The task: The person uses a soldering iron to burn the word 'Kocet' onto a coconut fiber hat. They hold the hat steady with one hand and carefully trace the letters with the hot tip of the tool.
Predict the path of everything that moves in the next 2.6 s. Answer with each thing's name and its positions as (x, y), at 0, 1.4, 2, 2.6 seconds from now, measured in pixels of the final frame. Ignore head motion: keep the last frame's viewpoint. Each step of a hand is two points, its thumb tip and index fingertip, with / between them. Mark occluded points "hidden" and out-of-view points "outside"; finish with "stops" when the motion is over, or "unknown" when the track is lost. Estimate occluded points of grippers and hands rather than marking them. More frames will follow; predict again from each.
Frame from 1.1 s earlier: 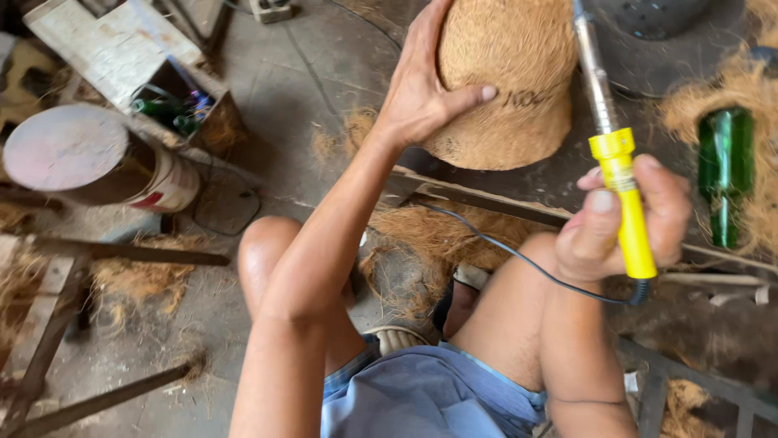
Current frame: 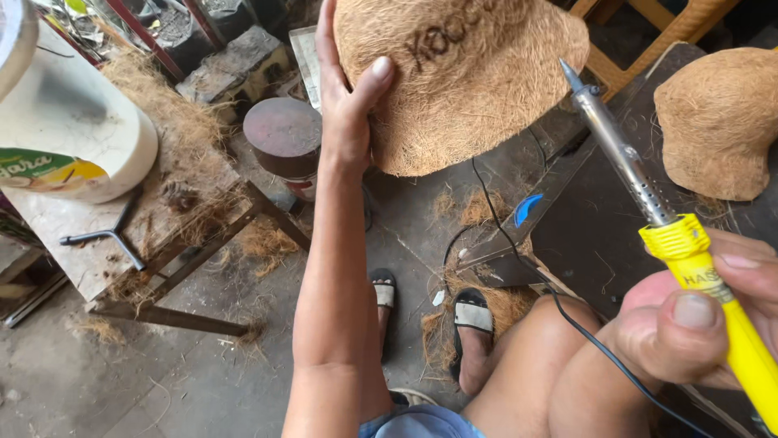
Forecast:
coconut fiber hat with burned lettering: (452, 67) (438, 91) stops
yellow-handled soldering iron: (678, 247) (599, 232) (583, 230) (575, 224)
left hand: (382, 67)/outside (389, 88)/(352, 11) (386, 88)/(355, 18) (390, 87)/(362, 21)
right hand: (708, 300)/(721, 264) (613, 267)/(653, 253) (594, 271)/(633, 248) (580, 251)/(613, 244)

